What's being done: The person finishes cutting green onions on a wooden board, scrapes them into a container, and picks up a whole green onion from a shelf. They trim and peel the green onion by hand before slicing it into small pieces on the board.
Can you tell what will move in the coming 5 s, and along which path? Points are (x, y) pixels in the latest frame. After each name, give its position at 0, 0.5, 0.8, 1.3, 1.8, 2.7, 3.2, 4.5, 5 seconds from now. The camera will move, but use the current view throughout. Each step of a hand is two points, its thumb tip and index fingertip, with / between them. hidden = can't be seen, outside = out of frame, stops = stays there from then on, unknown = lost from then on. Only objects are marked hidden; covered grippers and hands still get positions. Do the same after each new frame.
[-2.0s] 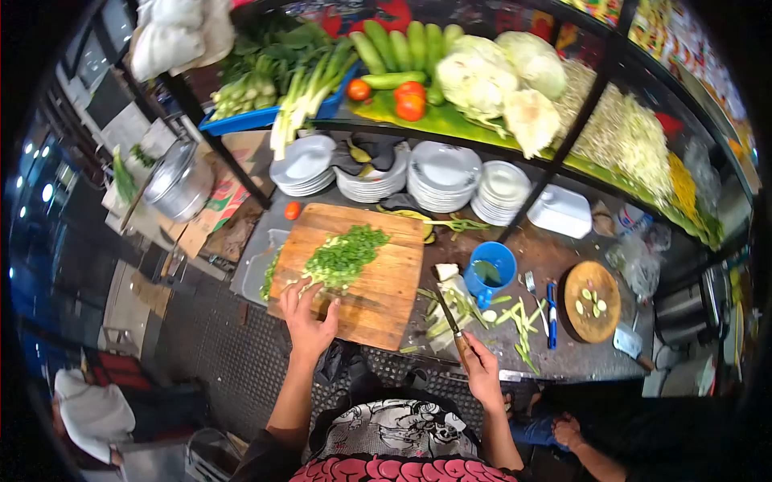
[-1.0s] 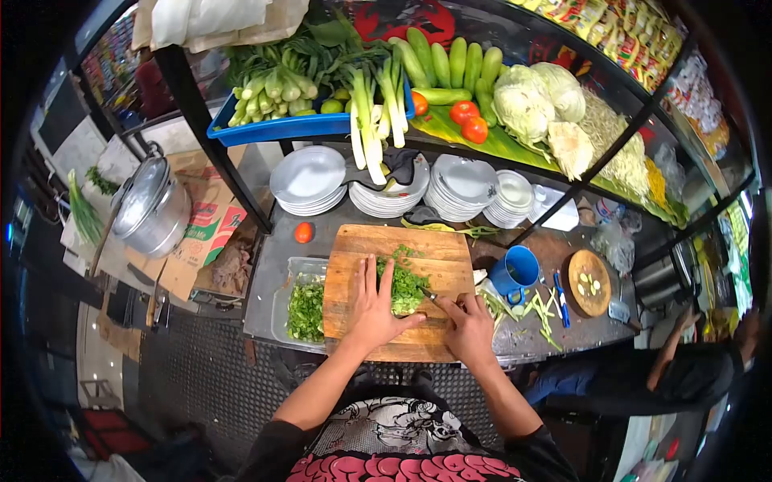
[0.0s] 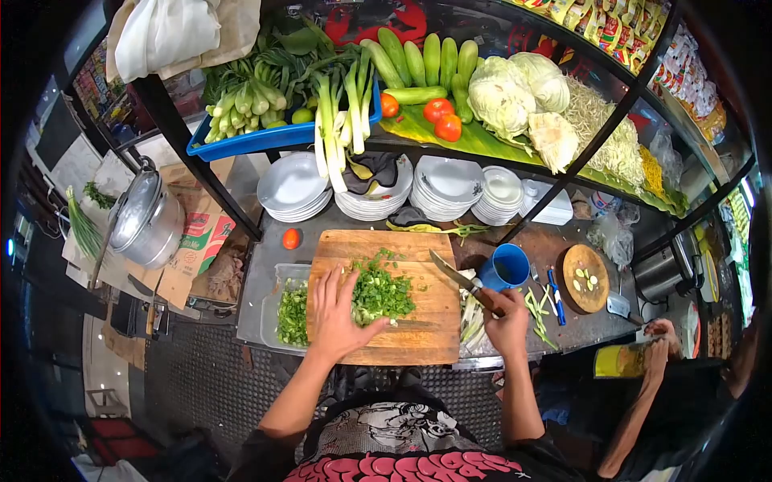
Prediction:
kitchen knife with wooden handle: (468, 286) (451, 305) (468, 296) (457, 308) (436, 341) (350, 330) (395, 321) (356, 306) (349, 282)
pile of chopped green onions: (380, 293) (382, 291) (381, 286) (297, 303) (310, 310) (270, 301) (270, 301) (295, 307) (300, 304)
left hand: (386, 322)/(354, 269) (416, 316)/(396, 274) (401, 309)/(393, 293) (308, 301)/(302, 287) (329, 321)/(305, 284) (312, 333)/(289, 292) (333, 305)/(303, 260) (343, 297)/(307, 263) (274, 299)/(253, 283)
right hand: (487, 311)/(483, 291) (471, 332)/(468, 309) (489, 331)/(486, 306) (475, 340)/(474, 315) (436, 379)/(448, 349) (352, 365)/(359, 335) (394, 352)/(403, 326) (382, 327)/(369, 306) (379, 298)/(357, 281)

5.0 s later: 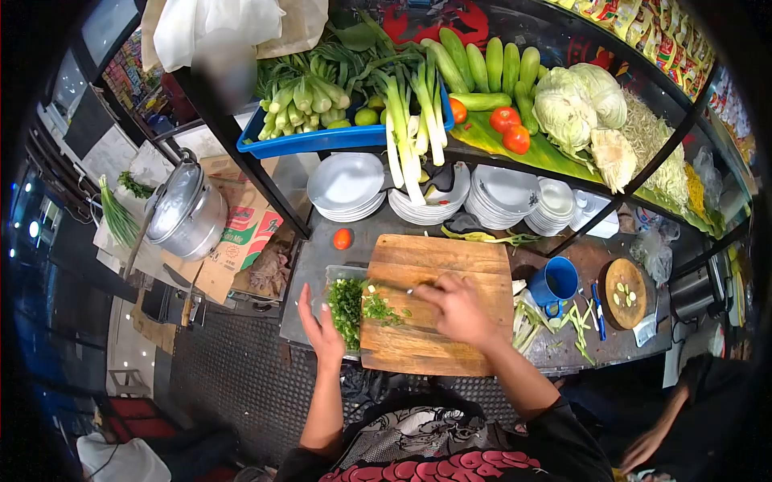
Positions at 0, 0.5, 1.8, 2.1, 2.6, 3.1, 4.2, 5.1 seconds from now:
kitchen knife with wooden handle: (408, 290) (462, 311) (396, 325) (443, 311) (339, 318) (325, 306) (327, 311) (335, 298)
pile of chopped green onions: (351, 307) (350, 305) (350, 305) (350, 305) (334, 312) stops
left hand: (328, 303)/(305, 285) (370, 300)/(340, 270) (368, 345)/(372, 334) (317, 318)/(308, 314) (298, 321)/(296, 326) stops
right hand: (437, 309)/(417, 290) (476, 342)/(474, 316) (404, 359)/(406, 331) (446, 347)/(454, 323) (355, 328)/(348, 319) (338, 304)/(327, 303) (344, 302)/(333, 304) (353, 293)/(343, 292)

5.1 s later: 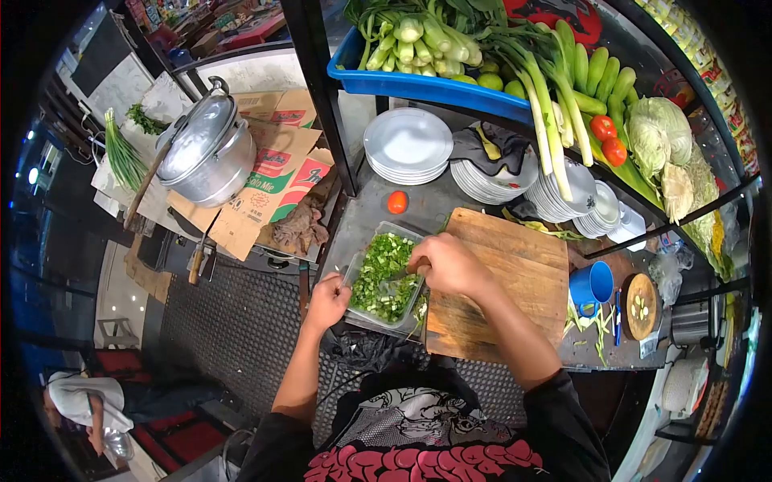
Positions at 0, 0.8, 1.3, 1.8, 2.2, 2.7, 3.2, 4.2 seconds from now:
kitchen knife with wooden handle: (405, 272) (406, 272) (405, 262) (410, 259) (410, 280) (410, 285) (421, 261) (445, 272)
left hand: (345, 287)/(341, 293) (347, 289)/(345, 293) (346, 289)/(344, 294) (347, 288)/(343, 294) (347, 288)/(344, 294) (347, 288)/(343, 296) (350, 288)/(342, 287) (380, 280)/(390, 256)
right hand: (429, 269)/(415, 267) (419, 274)/(408, 269) (424, 269)/(410, 265) (414, 272)/(408, 267) (423, 277)/(417, 273) (422, 279)/(416, 278) (435, 261)/(429, 255) (468, 273)/(465, 267)

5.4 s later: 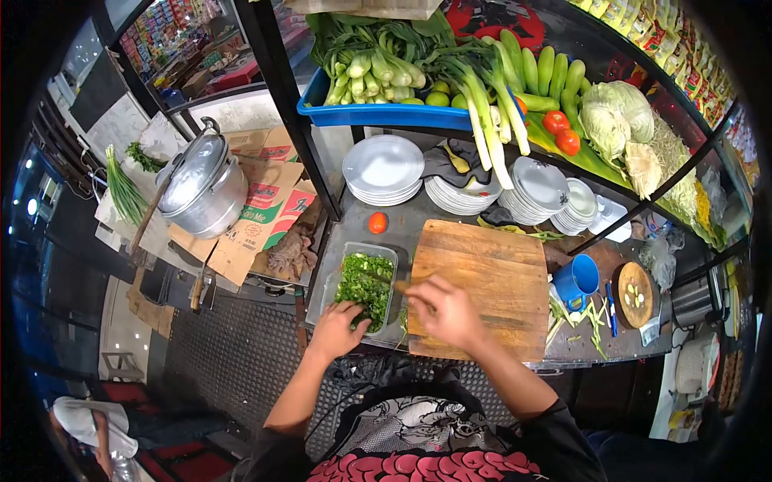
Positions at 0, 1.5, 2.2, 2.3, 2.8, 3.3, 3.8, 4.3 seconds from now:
kitchen knife with wooden handle: (393, 284) (489, 316) stops
pile of chopped green onions: (364, 287) (350, 280) stops
clear plastic container: (362, 288) (344, 281) stops
whole green onion: hidden (507, 99) (601, 151) (625, 194) (656, 289) (567, 277) (504, 261) (510, 273)
whole green onion with long leaves: hidden (509, 97) (608, 147) (638, 193) (672, 285) (587, 242) (513, 251) (509, 274)
left hand: (367, 323)/(363, 308) (504, 144)/(478, 113) (519, 119)/(511, 106) (513, 118)/(507, 103) (532, 130)/(507, 104) (514, 130)/(479, 95) (457, 180)/(449, 173) (543, 286)/(544, 268)
right hand: (416, 302)/(406, 290) (508, 110)/(516, 102) (615, 220)/(611, 180) (642, 278)/(642, 232) (672, 368)/(679, 332) (618, 300)/(609, 265) (555, 297)/(546, 273) (563, 284)/(564, 273)

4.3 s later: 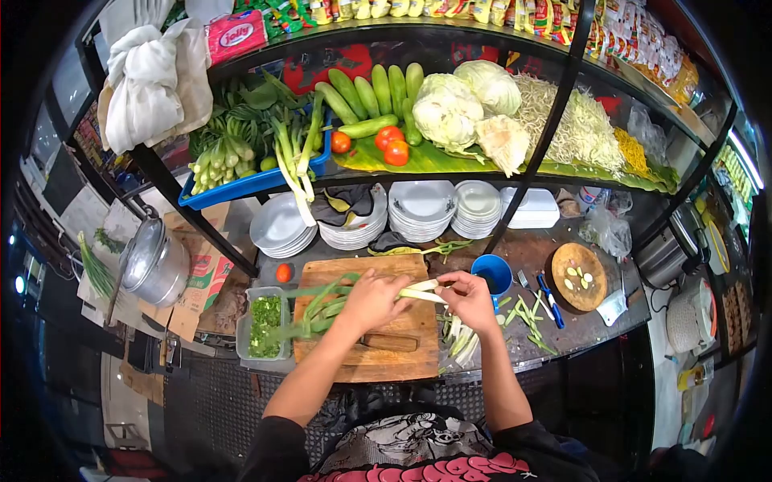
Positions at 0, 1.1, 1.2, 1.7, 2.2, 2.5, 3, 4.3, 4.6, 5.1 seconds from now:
whole green onion: (368, 295) (341, 312) (343, 311) (351, 308) (352, 301) (357, 300) (355, 300) (357, 300) (363, 301) (363, 301)
whole green onion with long leaves: (364, 296) (330, 297) (331, 296) (334, 295) (334, 295) (334, 295) (334, 295) (334, 295) (332, 296) (318, 287)
left hand: (410, 300)/(408, 282) (358, 299)/(358, 294) (363, 304)/(360, 294) (372, 305)/(367, 294) (377, 305)/(373, 297) (360, 305)/(355, 296) (355, 308)/(352, 299) (352, 307)/(350, 300) (329, 294)/(325, 287) (321, 292)/(318, 282)
right hand: (433, 294)/(435, 282) (390, 304)/(385, 297) (392, 301)/(388, 297) (439, 273)/(439, 270) (418, 296)/(414, 269) (415, 293)/(411, 280) (364, 303)/(360, 292) (361, 294)/(357, 287) (382, 273)/(369, 259) (374, 274)/(370, 266)

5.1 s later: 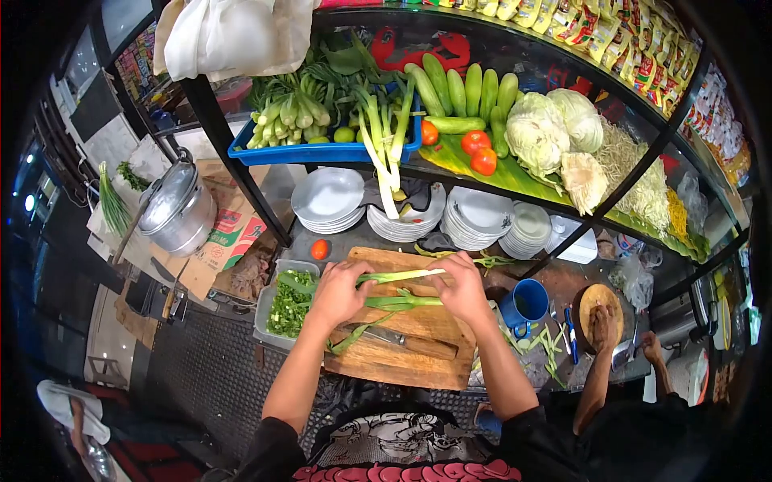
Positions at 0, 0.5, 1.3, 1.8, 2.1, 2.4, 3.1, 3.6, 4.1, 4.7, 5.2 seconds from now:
whole green onion: (398, 301) (398, 301) (398, 301) (398, 301) (398, 301) (398, 301) (398, 301) (398, 301) (398, 301) (434, 288) (423, 262)
whole green onion with long leaves: (368, 278) (399, 291) (406, 308) (406, 297) (402, 300) (384, 303) (382, 340) (472, 325) (312, 341) (205, 360) (210, 352)
left hand: (372, 285)/(370, 274) (391, 317)/(392, 291) (422, 315)/(423, 297) (411, 318)/(412, 298) (406, 317)/(412, 308) (390, 321)/(396, 320) (314, 264)/(321, 263) (233, 272)/(245, 271) (320, 345)/(325, 323) (185, 350)/(179, 329) (194, 339)/(189, 319)
right hand: (432, 279)/(431, 270) (475, 303)/(475, 296) (461, 341)/(467, 324) (435, 330)/(433, 317) (430, 344)/(425, 321) (412, 333)/(411, 318) (423, 371)/(428, 359) (486, 355)/(483, 350) (405, 360)/(402, 357) (430, 291)/(426, 276) (424, 274)/(423, 260)

